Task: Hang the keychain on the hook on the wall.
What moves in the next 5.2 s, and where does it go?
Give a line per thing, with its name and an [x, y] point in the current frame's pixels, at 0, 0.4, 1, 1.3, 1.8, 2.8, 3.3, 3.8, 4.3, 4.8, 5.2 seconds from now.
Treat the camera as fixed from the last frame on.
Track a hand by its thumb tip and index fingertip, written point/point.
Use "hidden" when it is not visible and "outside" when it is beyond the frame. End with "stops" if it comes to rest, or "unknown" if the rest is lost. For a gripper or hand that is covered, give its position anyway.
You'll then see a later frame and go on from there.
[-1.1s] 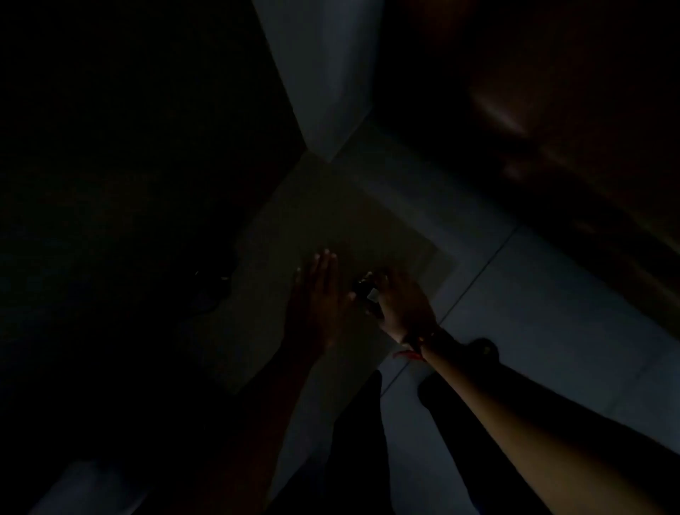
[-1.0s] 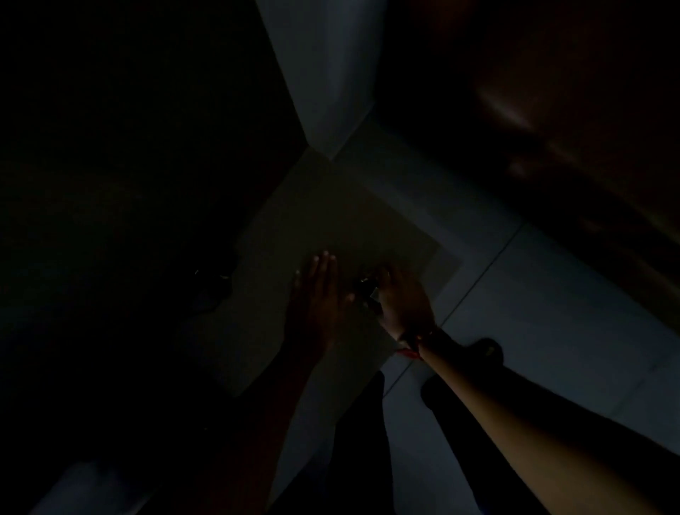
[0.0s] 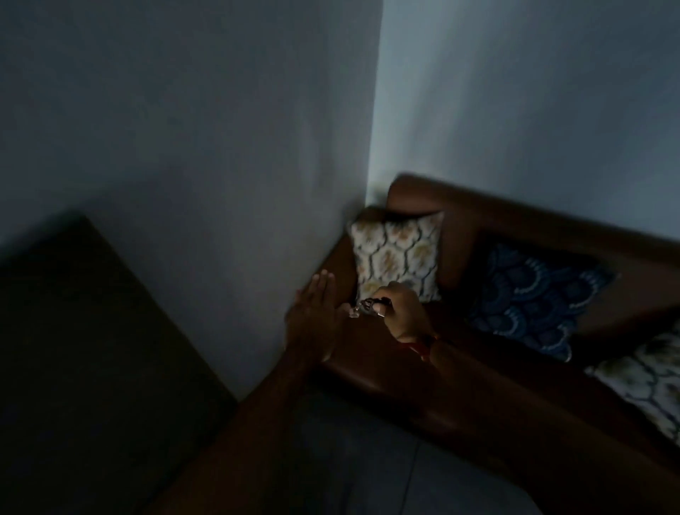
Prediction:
black metal keychain with silver keys: [365, 307] [626, 84] outside outside outside outside outside outside outside outside outside
left hand: [349, 293]/[334, 268] [626, 29]/outside outside outside outside outside outside outside outside outside outside
right hand: [382, 297]/[379, 292] [664, 59]/[664, 52] outside outside outside outside outside outside outside outside outside

